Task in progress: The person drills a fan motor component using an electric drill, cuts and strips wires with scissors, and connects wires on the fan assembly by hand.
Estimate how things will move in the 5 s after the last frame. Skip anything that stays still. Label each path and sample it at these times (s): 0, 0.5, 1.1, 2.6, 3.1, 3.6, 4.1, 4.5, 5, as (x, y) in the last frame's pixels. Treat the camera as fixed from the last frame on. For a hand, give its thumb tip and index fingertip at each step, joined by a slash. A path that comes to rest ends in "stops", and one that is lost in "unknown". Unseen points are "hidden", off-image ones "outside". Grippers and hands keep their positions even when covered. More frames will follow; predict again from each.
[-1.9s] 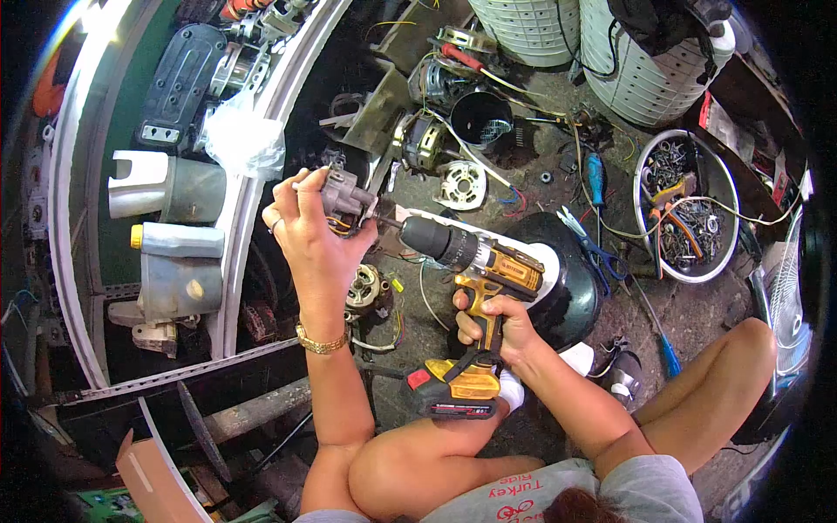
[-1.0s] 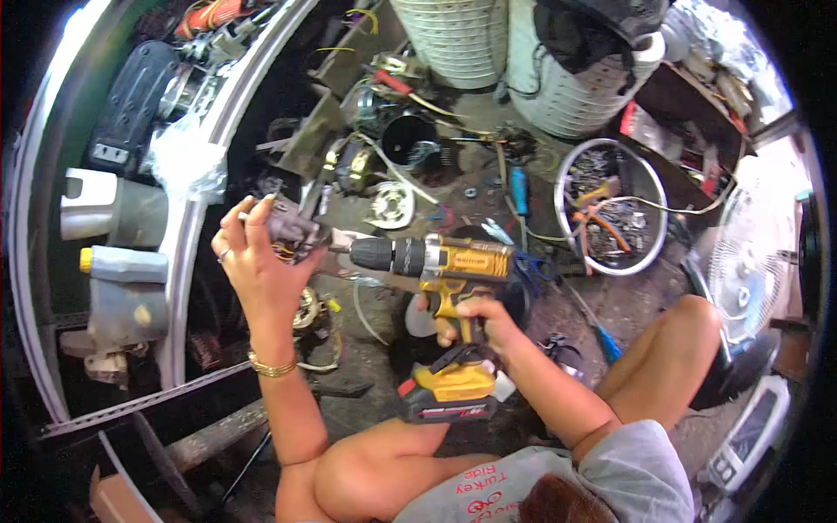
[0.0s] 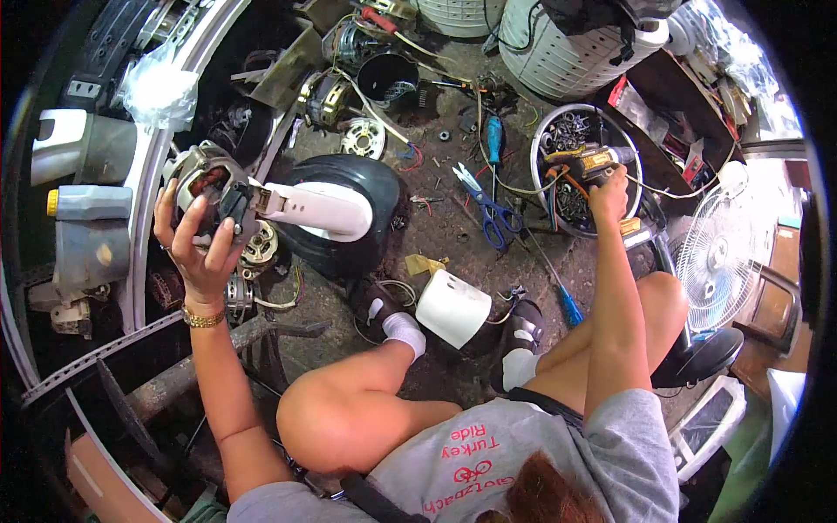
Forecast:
fan with exposed motor, white neck and black base: (298, 209) (275, 265) (258, 320) (299, 224) (300, 225) (305, 222) (305, 218) (301, 218) (292, 217)
white plastic motor cover: (452, 309) (452, 309) (452, 309) (465, 292) (473, 293) (477, 324) stops
left hand: (245, 216)/(227, 218) (196, 300)/(171, 305) (215, 389)/(177, 361) (234, 229)/(210, 242) (256, 229)/(224, 242) (259, 231)/(230, 236) (229, 256)/(193, 242) (229, 254)/(186, 242) (204, 271)/(205, 259)
right hand: (596, 188)/(618, 167) (399, 250)/(410, 205) (368, 343)/(349, 316) (492, 278)/(476, 263) (496, 275)/(483, 261) (491, 304)/(486, 288) (491, 248)/(496, 221) (498, 227)/(494, 201) (496, 242)/(495, 217)

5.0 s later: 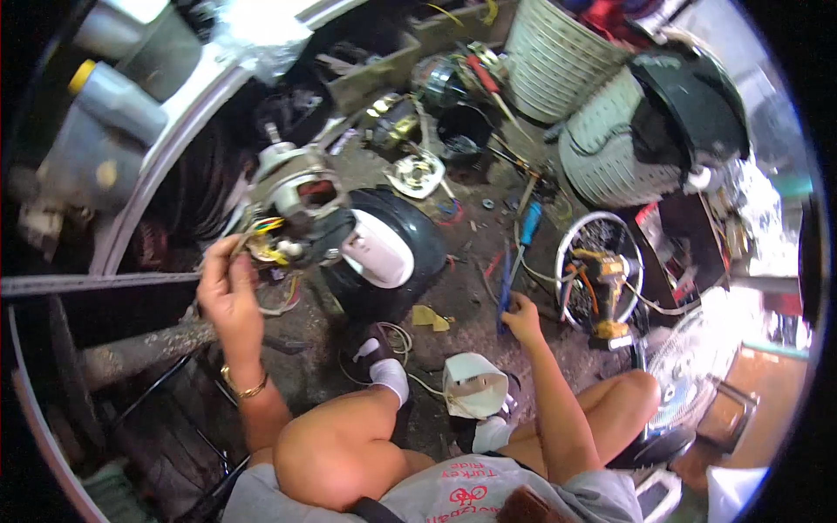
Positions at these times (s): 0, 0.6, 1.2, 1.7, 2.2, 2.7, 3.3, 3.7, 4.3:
blue-handled scissors: (506, 288) (502, 295) (505, 288) (502, 273) (479, 148) (402, 111) (404, 242) (388, 235) (398, 233)
yellow motor wires: (265, 235) (281, 240) (276, 246) (304, 202) (373, 189) (352, 195) (336, 201) (341, 202) (349, 202)
left hand: (240, 254)/(245, 241) (271, 264)/(263, 257) (273, 262)/(261, 250) (317, 206)/(314, 194) (367, 199)/(357, 186) (344, 207)/(339, 195) (344, 203)/(330, 198) (341, 207)/(328, 198) (351, 211)/(337, 203)
right hand: (504, 316)/(509, 293) (487, 313)/(493, 299) (490, 315)/(502, 296) (483, 308)/(501, 271) (396, 220)/(428, 146) (361, 202)/(377, 139) (395, 290)/(420, 228) (387, 273)/(404, 229) (409, 264)/(418, 225)

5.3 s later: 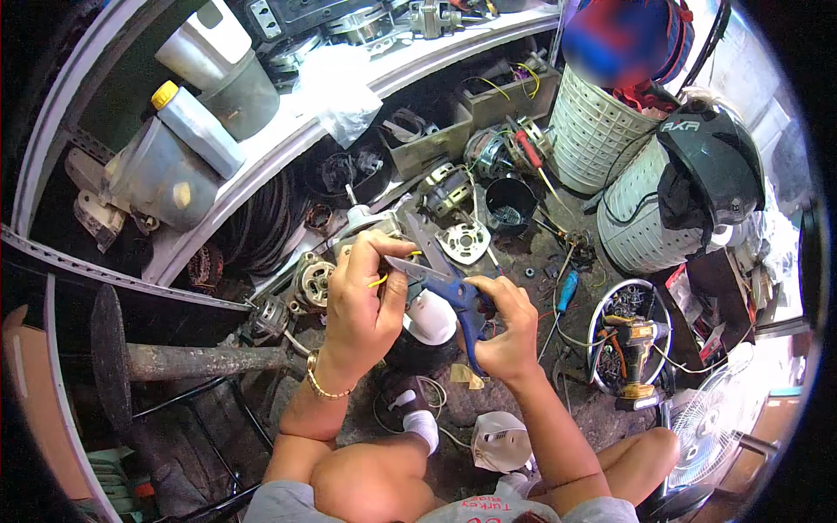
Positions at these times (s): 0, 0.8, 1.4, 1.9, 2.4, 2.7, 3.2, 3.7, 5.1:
blue-handled scissors: (451, 289) (449, 287) (450, 286) (457, 300) (507, 296) (458, 287) (462, 288) (464, 288) (566, 307)
yellow motor wires: (399, 264) (409, 270) (415, 267) (416, 269) (405, 272) (409, 270) (409, 269) (409, 267) (369, 292)
left hand: (404, 267)/(406, 252) (412, 273)/(410, 266) (411, 271)/(404, 264) (420, 275)/(411, 266) (406, 272)/(399, 272) (400, 272)/(402, 267) (409, 277)/(411, 269) (416, 273)/(409, 270) (241, 315)/(220, 249)
right hand: (460, 321)/(471, 283) (466, 317)/(473, 280) (465, 316)/(473, 278) (444, 355)/(446, 311) (492, 330)/(508, 281) (480, 323)/(482, 276) (490, 320)/(485, 276) (490, 318)/(488, 287) (550, 337)/(542, 311)

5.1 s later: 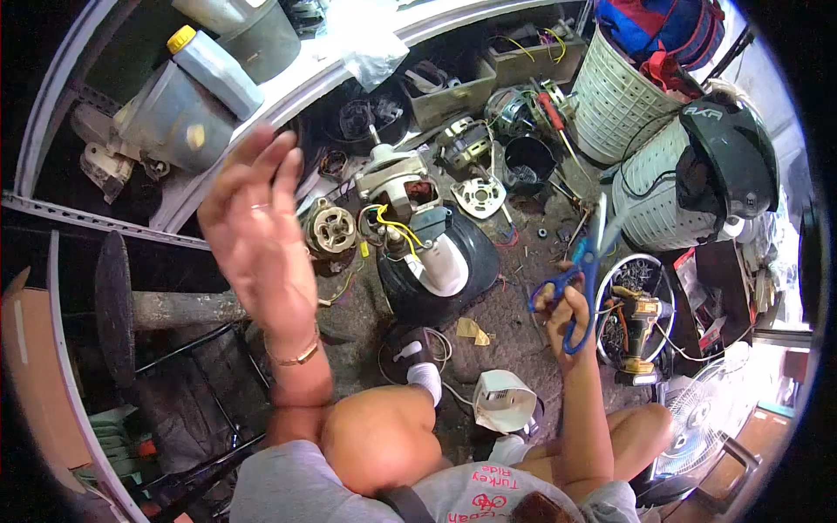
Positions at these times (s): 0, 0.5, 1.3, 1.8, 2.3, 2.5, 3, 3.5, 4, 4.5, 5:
blue-handled scissors: (582, 265) (545, 332) (588, 371) (632, 320) (648, 298) (585, 318) (583, 314) (568, 332) (637, 292) (646, 286) (604, 307)
cable with green and red wires: (425, 285) (438, 324) (536, 382) (588, 350) (570, 262) (561, 239) (565, 271) (555, 293) (572, 304) (583, 310) (578, 288)
left hand: (267, 232)/(249, 164) (446, 328)/(457, 331) (532, 434)/(547, 406) (593, 381)/(587, 372) (583, 277)/(586, 288) (572, 248)/(576, 259) (579, 281)/(583, 291) (560, 300)/(557, 310) (580, 313)/(573, 307) (596, 322)/(589, 316) (599, 293)/(594, 296)
right hand: (566, 293)/(558, 268) (525, 347)/(525, 336) (567, 400)/(565, 384) (614, 356)/(619, 331) (626, 335)/(632, 302) (578, 360)/(587, 317) (574, 352)/(590, 314) (562, 366)/(576, 340) (607, 324)/(614, 292) (607, 322)/(624, 282) (591, 345)/(608, 296)

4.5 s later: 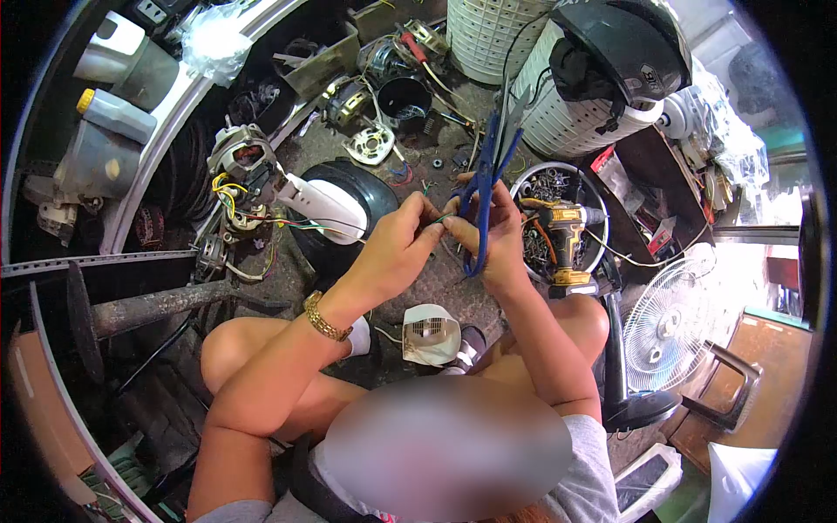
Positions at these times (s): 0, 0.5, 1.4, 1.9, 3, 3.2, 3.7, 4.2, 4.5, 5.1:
blue-handled scissors: (488, 177) (444, 209) (431, 208) (435, 210) (475, 184) (479, 168) (486, 173) (491, 168) (432, 206) (425, 204)
cable with green and red wires: (439, 220) (408, 195) (396, 206) (400, 208) (412, 217) (423, 222) (428, 210) (439, 222) (390, 198) (384, 198)
left hand: (439, 226)/(431, 222) (407, 191)/(405, 197) (396, 202)/(400, 194) (396, 198)/(405, 192) (409, 192)/(405, 191) (421, 204)/(413, 195) (422, 212)/(419, 203) (435, 221)/(430, 212) (392, 186)/(393, 180) (388, 189)/(386, 183)
right hand: (444, 222)/(460, 178) (436, 250)/(449, 198) (451, 238)/(452, 201) (457, 240)/(456, 200) (456, 245)/(440, 199) (439, 237)/(448, 189) (446, 216)/(462, 172) (447, 217)/(466, 176) (440, 244)/(452, 195) (441, 242)/(446, 196)

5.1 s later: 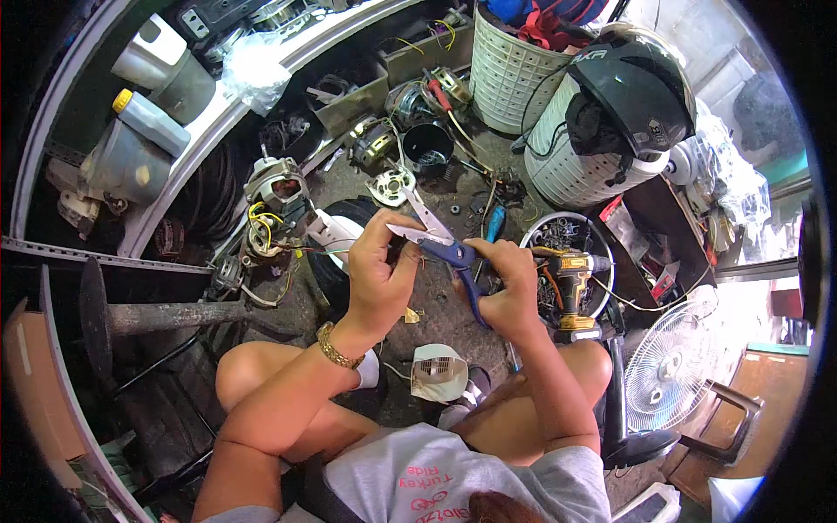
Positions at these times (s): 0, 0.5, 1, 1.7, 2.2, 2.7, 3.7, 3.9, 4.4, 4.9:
blue-handled scissors: (449, 251) (452, 254) (452, 255) (454, 257) (456, 257) (461, 274) (495, 226) (451, 256) (443, 251) (439, 252)
cable with green and red wires: (416, 245) (418, 247) (420, 249) (420, 250) (422, 249) (436, 238) (444, 255) (415, 242) (408, 236) (403, 235)
left hand: (420, 237)/(418, 231) (418, 243)/(420, 235) (413, 243)/(422, 234) (413, 246)/(426, 237) (418, 246)/(426, 241) (430, 245)/(431, 241) (437, 251)/(439, 248) (421, 237)/(424, 232) (410, 232)/(417, 224) (410, 231)/(414, 229)
right hand: (460, 286)/(468, 245) (472, 280)/(472, 248) (474, 280)/(474, 247) (478, 281)/(476, 244) (479, 280)/(477, 245) (460, 301)/(460, 266) (459, 272)/(468, 233) (460, 287)/(467, 249) (462, 282)/(465, 248) (457, 283)/(459, 249)

